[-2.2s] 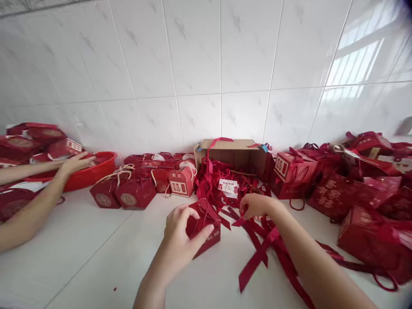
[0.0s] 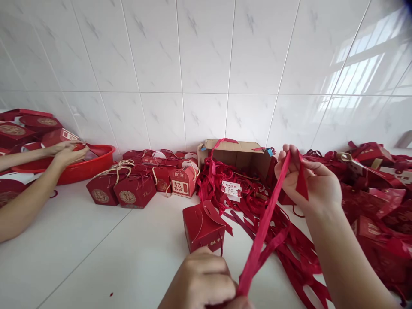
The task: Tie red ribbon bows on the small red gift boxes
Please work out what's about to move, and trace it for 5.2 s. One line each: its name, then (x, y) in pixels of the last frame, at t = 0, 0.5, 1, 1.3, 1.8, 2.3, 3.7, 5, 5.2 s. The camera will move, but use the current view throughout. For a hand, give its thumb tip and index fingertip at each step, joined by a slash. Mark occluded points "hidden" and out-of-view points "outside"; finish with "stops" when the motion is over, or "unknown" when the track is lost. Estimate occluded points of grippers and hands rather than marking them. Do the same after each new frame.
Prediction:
small red gift box with cord handles: (203, 228) (203, 228) (213, 229) (214, 245) (221, 258) (225, 259) (224, 260) (221, 257) (222, 255)
red satin ribbon: (264, 225) (271, 223) (253, 253) (250, 258) (252, 264) (253, 265) (253, 267) (256, 222) (258, 233)
left hand: (252, 299)/outside (260, 288)/(261, 280) (209, 225)/(207, 209) (210, 237)/(217, 220) (215, 251)/(223, 234) (217, 243)/(224, 232) (214, 243)/(222, 242) (208, 239)/(209, 232) (203, 228)/(204, 226)
right hand: (301, 163)/(298, 151) (269, 166)/(271, 160) (245, 188)/(238, 182) (241, 215)/(231, 217) (248, 229)/(248, 242) (250, 229)/(245, 241) (247, 234)/(242, 245) (303, 179)/(298, 186) (276, 184)/(277, 196)

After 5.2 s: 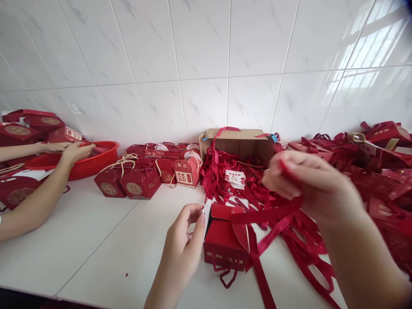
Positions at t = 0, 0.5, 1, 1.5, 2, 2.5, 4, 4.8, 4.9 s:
small red gift box with cord handles: (226, 239) (230, 241) (235, 244) (236, 238) (236, 238) (236, 238) (236, 238) (236, 277) (237, 278)
red satin ribbon: (261, 216) (255, 252) (261, 259) (255, 232) (243, 220) (253, 223) (287, 226) (288, 258) (287, 257)
left hand: (206, 215)/(207, 213) (203, 213)/(205, 209) (214, 214)/(214, 228) (147, 208)/(139, 206) (212, 220)/(209, 225) (209, 255)/(212, 232) (220, 139)/(219, 144) (257, 163)/(244, 167) (270, 173)/(242, 166)
right hand: (280, 165)/(280, 178) (221, 212)/(222, 221) (217, 218)/(223, 230) (256, 197)/(259, 206) (260, 217)/(267, 219) (268, 233)/(264, 249) (317, 134)/(309, 166) (290, 153)/(275, 156) (279, 169)/(260, 173)

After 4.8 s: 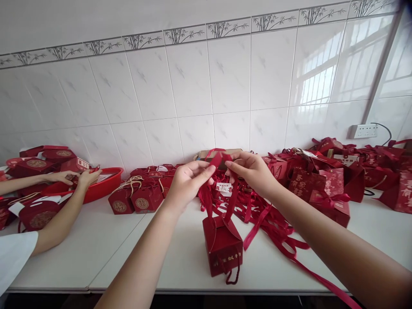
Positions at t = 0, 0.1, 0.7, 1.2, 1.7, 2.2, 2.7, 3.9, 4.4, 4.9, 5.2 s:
red satin ribbon: (230, 202) (230, 201) (215, 186) (220, 205) (221, 227) (222, 228) (223, 227) (222, 229) (223, 224) (228, 214) (221, 218)
left hand: (215, 166)/(214, 170) (221, 170)/(213, 170) (213, 176)/(213, 168) (176, 198)/(169, 182) (187, 230)/(188, 228) (219, 231)/(209, 231) (223, 232)/(221, 233) (208, 227)/(198, 240) (203, 216)/(201, 214) (218, 211)/(213, 198) (213, 218)/(213, 203)
right hand: (227, 162)/(226, 164) (223, 168)/(219, 171) (230, 180)/(218, 183) (260, 198)/(258, 203) (258, 211)/(256, 211) (229, 226)/(238, 231) (231, 221)/(243, 234) (235, 223)/(245, 237) (243, 217)/(243, 224) (235, 217)/(232, 211) (222, 216)/(222, 222)

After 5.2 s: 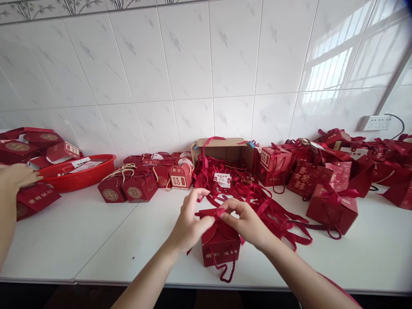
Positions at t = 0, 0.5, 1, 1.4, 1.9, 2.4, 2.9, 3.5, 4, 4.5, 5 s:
small red gift box with cord handles: (220, 240) (219, 238) (220, 240) (216, 239) (217, 241) (217, 242) (219, 245) (217, 256) stops
red satin ribbon: (218, 213) (209, 217) (213, 207) (214, 204) (212, 211) (212, 218) (214, 217) (216, 229) (214, 234) (206, 238) (207, 237)
left hand: (208, 213)/(209, 196) (199, 209)/(191, 222) (206, 207)/(210, 213) (215, 188)/(212, 191) (209, 216)/(203, 219) (210, 218)/(210, 220) (211, 214)/(212, 211) (209, 223)/(212, 225) (207, 226)/(210, 232) (201, 219)/(205, 227) (209, 231)/(208, 237)
right hand: (218, 211)/(218, 217) (218, 212)/(219, 220) (217, 216)/(217, 221) (212, 211)/(215, 225) (213, 209)/(221, 205) (217, 221)/(211, 218) (210, 222)/(210, 228) (229, 228)/(223, 220) (226, 230)/(211, 220) (224, 239)/(204, 240) (227, 239)/(207, 247)

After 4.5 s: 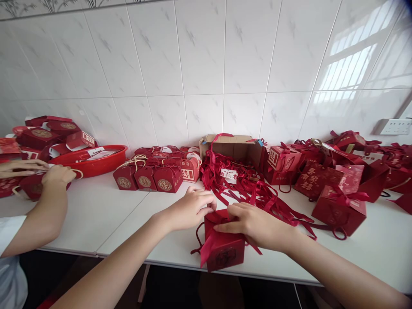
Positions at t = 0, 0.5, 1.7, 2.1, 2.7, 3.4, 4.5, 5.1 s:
red satin ribbon: (216, 225) (216, 224) (218, 223) (221, 223) (229, 223) (231, 223) (226, 224) (220, 224)
left hand: (211, 208)/(215, 215) (219, 219)/(217, 225) (211, 217)/(213, 226) (224, 213)/(219, 220) (233, 221)/(227, 226) (234, 227)/(228, 222) (231, 199)/(229, 216) (214, 229)/(202, 245)
right hand: (232, 227)/(213, 227) (234, 228)/(215, 233) (240, 228)/(218, 236) (239, 228)/(218, 236) (242, 215)/(237, 222) (249, 212)/(244, 214) (234, 222)/(231, 217) (227, 226)/(227, 228)

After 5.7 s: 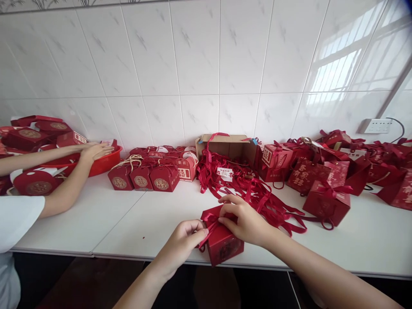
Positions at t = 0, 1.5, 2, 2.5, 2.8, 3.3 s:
red satin ribbon: (214, 223) (228, 221) (221, 215) (222, 214) (225, 216) (226, 214)
left hand: (210, 228)/(199, 241) (224, 215)/(220, 218) (208, 214)/(212, 215) (217, 208)/(211, 215) (224, 218)/(215, 220) (227, 212)/(211, 220)
right hand: (223, 218)/(222, 223) (248, 236)/(259, 253) (235, 213)/(225, 203) (232, 214)/(227, 218) (236, 211)/(230, 217) (239, 212)/(229, 218)

